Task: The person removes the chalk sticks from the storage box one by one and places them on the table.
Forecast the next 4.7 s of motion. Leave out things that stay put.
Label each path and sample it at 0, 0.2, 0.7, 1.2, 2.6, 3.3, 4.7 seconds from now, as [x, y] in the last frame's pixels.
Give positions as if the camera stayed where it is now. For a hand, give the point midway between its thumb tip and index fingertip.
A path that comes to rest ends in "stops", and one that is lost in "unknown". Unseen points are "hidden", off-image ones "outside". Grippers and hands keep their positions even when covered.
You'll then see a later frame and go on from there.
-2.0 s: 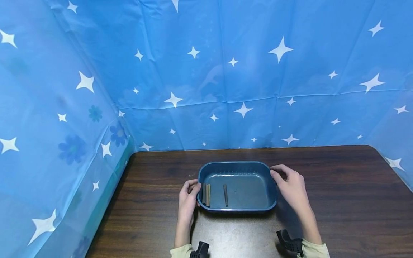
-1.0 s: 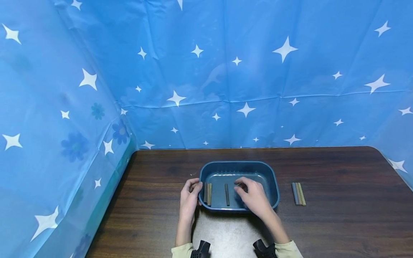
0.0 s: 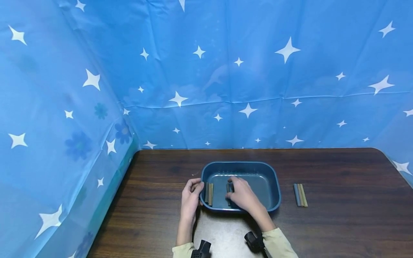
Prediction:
dark green chalk stick: [228, 193] [227, 190] [225, 192] [222, 189] [254, 180] [279, 177] [304, 182]
right hand: [221, 183] [218, 184] [217, 187] [217, 184] [246, 170] [269, 166] [292, 173]

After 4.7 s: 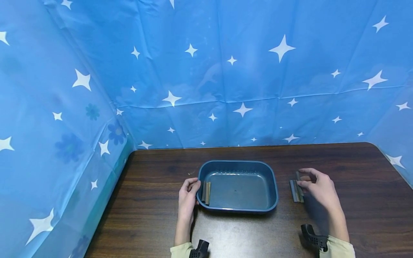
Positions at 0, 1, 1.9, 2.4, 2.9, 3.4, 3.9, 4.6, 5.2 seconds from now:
dark green chalk stick: [299, 182] [303, 189] stops
right hand: [288, 173] [292, 179] [293, 177] [293, 172] [290, 168] [284, 165] [273, 164] [252, 169] [235, 174]

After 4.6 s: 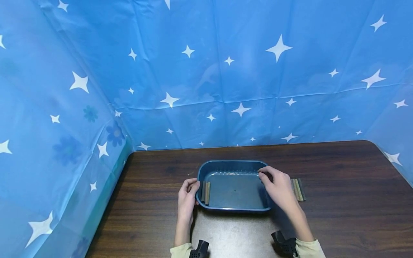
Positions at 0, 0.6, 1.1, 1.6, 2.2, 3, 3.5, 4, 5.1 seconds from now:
right hand: [251, 169] [234, 174] [220, 177] [208, 184] [206, 185] [200, 187] stops

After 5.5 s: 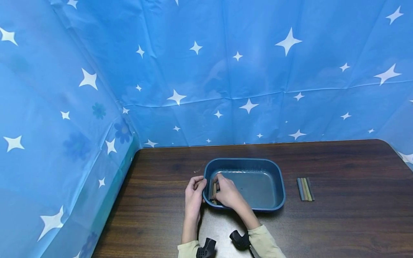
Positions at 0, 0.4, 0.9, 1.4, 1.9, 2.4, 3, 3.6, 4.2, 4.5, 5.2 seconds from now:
dark gray chalk stick: [211, 188] [211, 188] [211, 188] [213, 189] [212, 189] [215, 184] [226, 176] [250, 166] [264, 166] [277, 168] [301, 175]
orange-brown chalk stick: [214, 190] [215, 189] [251, 184] stops
right hand: [209, 184] [211, 180] [208, 179] [207, 185] [209, 181] [210, 175] [220, 167] [243, 157] [257, 157] [268, 159] [289, 164]

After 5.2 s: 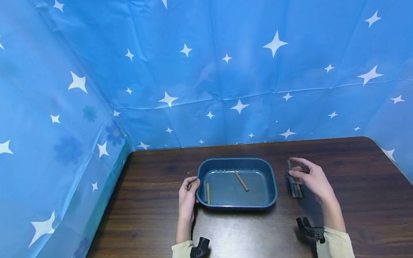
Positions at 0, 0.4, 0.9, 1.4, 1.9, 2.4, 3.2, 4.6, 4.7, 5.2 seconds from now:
dark gray chalk stick: [290, 171] [297, 176] [304, 181] [305, 185] [305, 185] [305, 184] [302, 187] stops
right hand: [279, 161] [285, 166] [292, 171] [295, 176] [293, 176] [294, 174] [297, 166] [251, 161] [244, 163] [231, 169]

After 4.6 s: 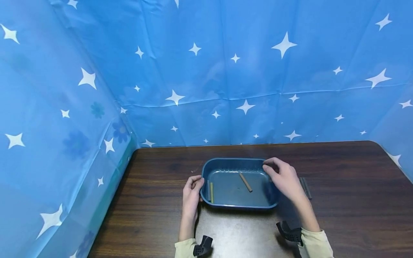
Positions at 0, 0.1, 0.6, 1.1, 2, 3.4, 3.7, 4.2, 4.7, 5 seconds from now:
orange-brown chalk stick: [246, 182] [246, 182] [242, 180] [239, 179] [233, 185] [272, 171] [280, 172] [291, 175] [301, 180] [308, 184]
right hand: [256, 162] [249, 163] [235, 169] [232, 174] [224, 176] [262, 160] [270, 160] [280, 165] [291, 171] [298, 174]

